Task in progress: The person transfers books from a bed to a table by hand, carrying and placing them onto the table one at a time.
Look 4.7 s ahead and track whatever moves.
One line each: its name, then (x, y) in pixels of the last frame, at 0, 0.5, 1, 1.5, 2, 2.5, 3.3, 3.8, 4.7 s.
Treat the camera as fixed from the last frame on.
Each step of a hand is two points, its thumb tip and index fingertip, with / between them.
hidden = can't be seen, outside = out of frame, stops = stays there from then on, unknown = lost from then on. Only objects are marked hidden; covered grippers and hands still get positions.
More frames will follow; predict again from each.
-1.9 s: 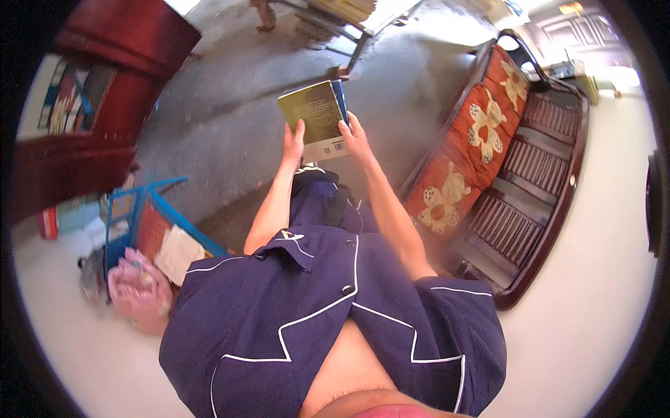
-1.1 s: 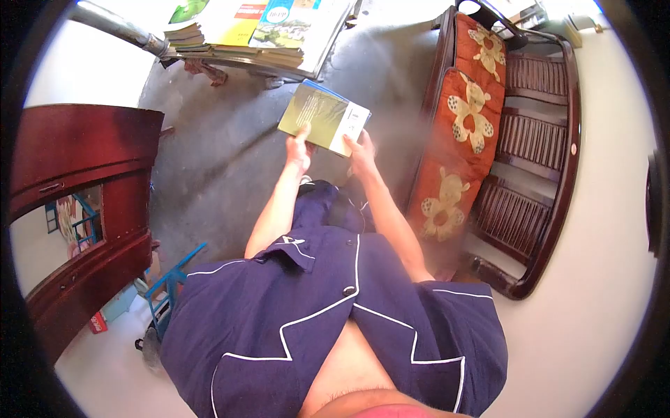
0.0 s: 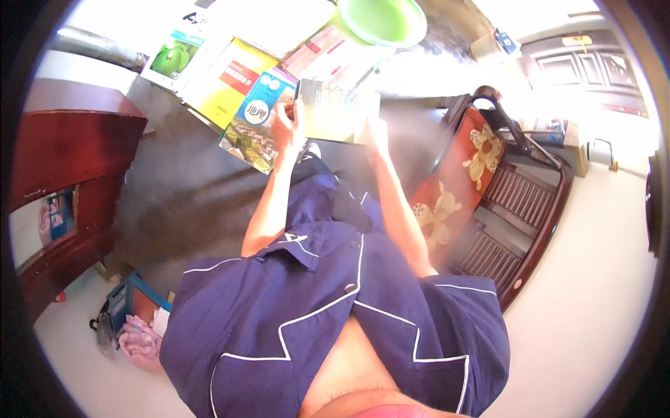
olive green book (with a blue one under it): (337, 112) (336, 77) (328, 54) (323, 58) (323, 56) (323, 56) hidden hidden hidden
left hand: (299, 103)/(294, 109) (305, 75)/(301, 84) (316, 60)/(312, 74) (320, 62)/(298, 66) (299, 122)/(291, 122) (303, 249)/(299, 246) (291, 329)/(290, 325) (261, 352)/(260, 347) (240, 376)/(240, 372)
right hand: (366, 121)/(366, 120) (368, 68)/(367, 71) (354, 33)/(352, 35) (346, 48)/(347, 36) (315, 103)/(304, 94) (311, 235)/(307, 234) (280, 320)/(279, 318) (251, 341)/(253, 338) (235, 370)/(236, 367)

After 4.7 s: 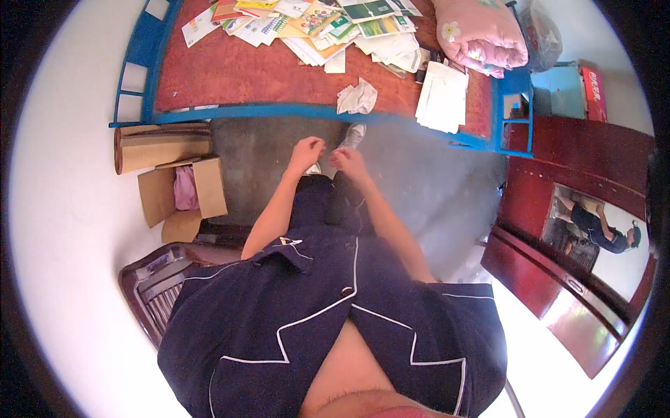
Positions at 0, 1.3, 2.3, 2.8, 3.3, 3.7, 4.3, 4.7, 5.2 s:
orange English textbook with cartoon children: (315, 18) (315, 18) (318, 14) (320, 20) (316, 39) (304, 50) (334, 51) (332, 52) (316, 46)
white book with green pen nib cover: (375, 8) (375, 8) (375, 8) (370, 11) (369, 22) (364, 41) (376, 49) (370, 54) (359, 42)
left hand: (321, 143)/(322, 145) (311, 45)/(313, 47) (313, 22)/(311, 31) (318, 33)/(315, 34) (308, 57)/(306, 57) (294, 69)/(293, 70) (325, 70)/(324, 69) (322, 72)/(321, 71) (305, 65)/(306, 65)
right hand: (336, 153)/(334, 154) (325, 38)/(322, 41) (333, 23)/(332, 28) (355, 22)/(356, 28) (347, 43)/(349, 44) (347, 75)/(350, 81) (365, 69)/(365, 66) (361, 66)/(365, 69) (355, 40)/(359, 37)

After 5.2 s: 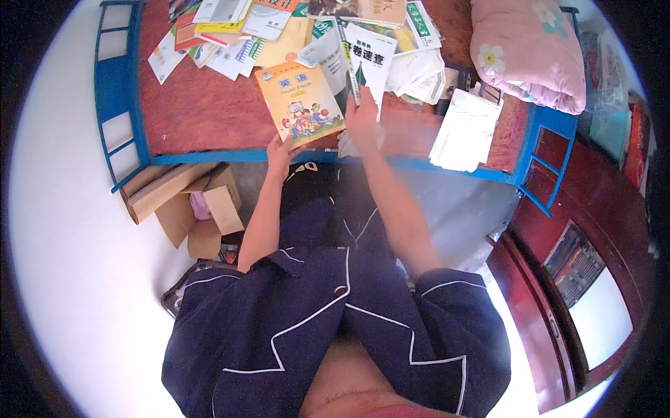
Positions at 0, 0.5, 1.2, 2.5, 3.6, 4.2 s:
orange English textbook with cartoon children: (299, 102) (245, 140) (287, 127) (391, 287) (400, 343) (399, 362)
white book with green pen nib cover: (363, 65) (303, 106) (293, 96) stops
left hand: (289, 135)/(291, 129) (248, 171)/(249, 164) (281, 157)/(283, 152) (377, 275)/(377, 270) (409, 336)/(407, 333) (409, 359)/(408, 356)
right hand: (351, 98)/(357, 90) (306, 150)/(306, 142) (314, 137)/(321, 129) (372, 302)/(373, 301) (388, 349)/(387, 349) (390, 366)/(389, 365)

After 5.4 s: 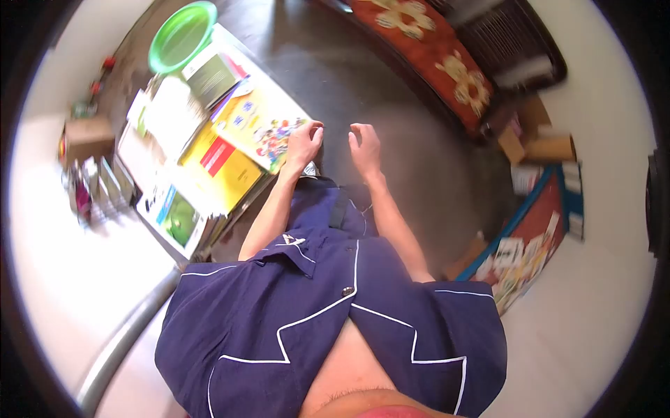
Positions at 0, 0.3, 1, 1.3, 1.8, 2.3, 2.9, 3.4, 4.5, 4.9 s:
white book with green pen nib cover: (508, 254) (508, 254) (508, 254) (508, 254) (508, 254) (508, 254) (509, 253) (503, 249) (502, 275) (470, 280)
left hand: (321, 129)/(321, 125) (406, 158)/(405, 154) (481, 228)/(478, 226) (508, 221)/(505, 221) (518, 229)/(515, 228) (525, 246)/(522, 246) (512, 244)/(510, 239) (505, 244)/(503, 241) (521, 272)/(518, 273) (491, 284)/(486, 285)
right hand: (354, 134)/(356, 128) (427, 174)/(432, 169) (479, 242)/(486, 244) (502, 234)/(507, 238) (510, 244)/(511, 250) (513, 265)/(511, 265) (507, 260)/(505, 263) (500, 265)/(498, 266) (501, 276)/(500, 272) (475, 274)/(474, 269)

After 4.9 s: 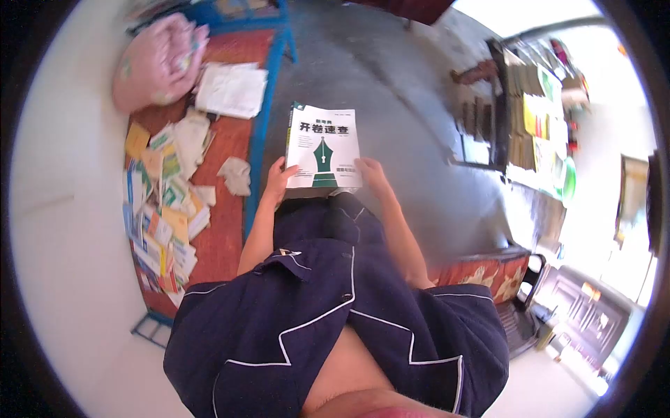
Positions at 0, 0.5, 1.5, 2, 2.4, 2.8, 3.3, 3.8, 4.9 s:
white book with green pen nib cover: (323, 147) (405, 107) (507, 98) (530, 110) (549, 101) (560, 95) (564, 88) (561, 91) (563, 100)
left hand: (298, 168)/(298, 161) (379, 108)/(379, 106) (496, 78)/(493, 78) (525, 90)/(522, 91) (543, 82)/(539, 82) (552, 75)/(550, 77) (552, 71)/(550, 69) (549, 72)/(549, 70) (547, 129)/(548, 132)
right hand: (358, 160)/(354, 164) (430, 129)/(423, 131) (508, 122)/(504, 120) (526, 130)/(523, 129) (545, 122)/(544, 120) (555, 114)/(554, 113) (562, 104)/(561, 104) (554, 108)/(552, 110) (530, 132)/(528, 132)

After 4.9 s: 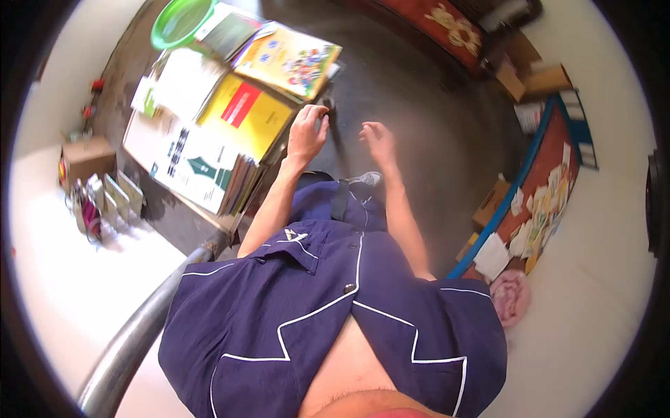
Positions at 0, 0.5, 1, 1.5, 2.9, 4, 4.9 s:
left hand: (326, 117)/(324, 111) (461, 143)/(461, 138) (513, 141)/(512, 139) (536, 161)/(535, 160) (557, 197)/(554, 198) (552, 218)/(549, 217) (543, 218)/(541, 216)
right hand: (367, 126)/(364, 126) (470, 159)/(465, 156) (516, 160)/(512, 159) (522, 170)/(518, 170) (553, 199)/(550, 196) (550, 224)/(549, 221) (541, 223)/(537, 220)

